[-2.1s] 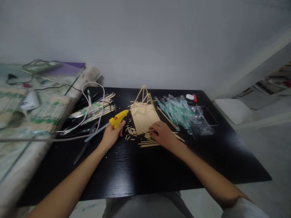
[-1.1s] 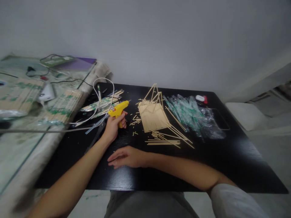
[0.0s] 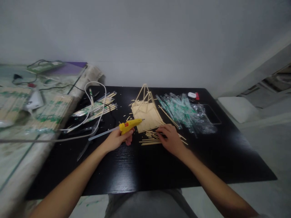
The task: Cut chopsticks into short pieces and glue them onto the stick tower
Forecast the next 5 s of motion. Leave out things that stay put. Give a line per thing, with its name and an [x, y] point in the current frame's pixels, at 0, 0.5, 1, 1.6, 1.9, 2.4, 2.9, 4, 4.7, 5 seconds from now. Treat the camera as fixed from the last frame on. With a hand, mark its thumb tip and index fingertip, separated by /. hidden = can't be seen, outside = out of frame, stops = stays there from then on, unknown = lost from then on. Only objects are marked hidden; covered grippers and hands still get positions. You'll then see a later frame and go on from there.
yellow hot glue gun: [129, 126] [129, 124] [128, 123] [128, 123] [128, 123] [130, 123] [131, 118] [124, 124] stops
wooden stick tower: [146, 111] [146, 111] [146, 111] [141, 112] [139, 112] [139, 113] [147, 108] [148, 105] stops
left hand: [133, 131]/[133, 132] [135, 129]/[134, 130] [134, 128]/[133, 128] [134, 127]/[133, 130] [133, 127]/[133, 130] [137, 127]/[136, 125] [137, 122]/[137, 121] [131, 127]/[131, 128] stops
right hand: [157, 132]/[155, 133] [149, 141]/[146, 138] [151, 129]/[151, 131] [151, 126]/[151, 127] [150, 126]/[150, 126] [150, 128]/[151, 126] [147, 125]/[151, 124] [153, 129]/[154, 130] [157, 129]/[156, 130] [159, 132]/[157, 133]

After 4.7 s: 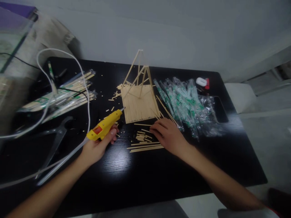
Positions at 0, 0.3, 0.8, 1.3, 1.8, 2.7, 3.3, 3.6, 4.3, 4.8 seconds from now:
yellow hot glue gun: [105, 126] [104, 125] [106, 124] [106, 123] [106, 124] [121, 125] [111, 125] [105, 128] [106, 129] [108, 129]
left hand: [116, 130]/[115, 128] [116, 130]/[115, 127] [117, 128]/[116, 125] [118, 128]/[116, 125] [118, 128]/[116, 125] [130, 131]/[128, 127] [121, 130]/[120, 130] [110, 132]/[109, 135] [111, 133]/[108, 137] [112, 133]/[110, 137]
right hand: [151, 129]/[149, 130] [152, 132]/[150, 132] [149, 130]/[143, 129] [148, 131]/[144, 131] [142, 129]/[142, 130] [139, 128]/[139, 130] stops

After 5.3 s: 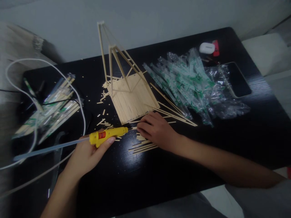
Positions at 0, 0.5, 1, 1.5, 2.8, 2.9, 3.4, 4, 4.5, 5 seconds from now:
yellow hot glue gun: [107, 136] [110, 136] [105, 135] [108, 136] [111, 134] stops
left hand: [111, 140]/[114, 137] [115, 139]/[117, 134] [111, 139]/[112, 136] [113, 139]/[115, 135] [117, 139]/[119, 134] [117, 139]/[119, 134] [117, 139]/[119, 134] stops

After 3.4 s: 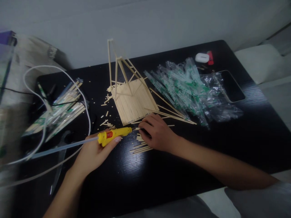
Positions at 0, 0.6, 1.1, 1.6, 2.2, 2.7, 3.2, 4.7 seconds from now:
yellow hot glue gun: [113, 135] [114, 135] [115, 134] [116, 134] [108, 134] [116, 136] [116, 136] [116, 119]
left hand: [119, 139]/[121, 134] [119, 138]/[121, 134] [120, 138]/[121, 134] [121, 138]/[122, 134] [113, 137]/[113, 135] [120, 140]/[121, 137] [120, 139]/[121, 136] [107, 129]/[113, 116]

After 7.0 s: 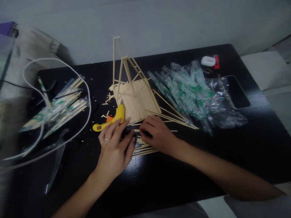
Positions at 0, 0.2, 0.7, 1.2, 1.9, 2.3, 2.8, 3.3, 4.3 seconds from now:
left hand: [132, 139]/[136, 132] [132, 140]/[136, 132] [130, 130]/[134, 130] [132, 130]/[136, 132] stops

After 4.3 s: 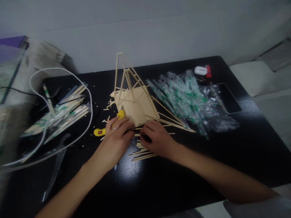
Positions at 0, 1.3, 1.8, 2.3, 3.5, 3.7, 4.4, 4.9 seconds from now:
left hand: [132, 134]/[135, 136] [133, 133]/[135, 134] [130, 133]/[136, 132] [140, 143]/[143, 143] [137, 143]/[138, 144] [136, 142]/[138, 143] [132, 138]/[134, 138] [133, 137]/[135, 137]
right hand: [142, 135]/[142, 137] [142, 134]/[142, 136] [144, 133]/[142, 134] [153, 146]/[154, 149] [162, 135]/[163, 138] [161, 133]/[158, 138] [155, 134]/[153, 136] [141, 136]/[141, 134]

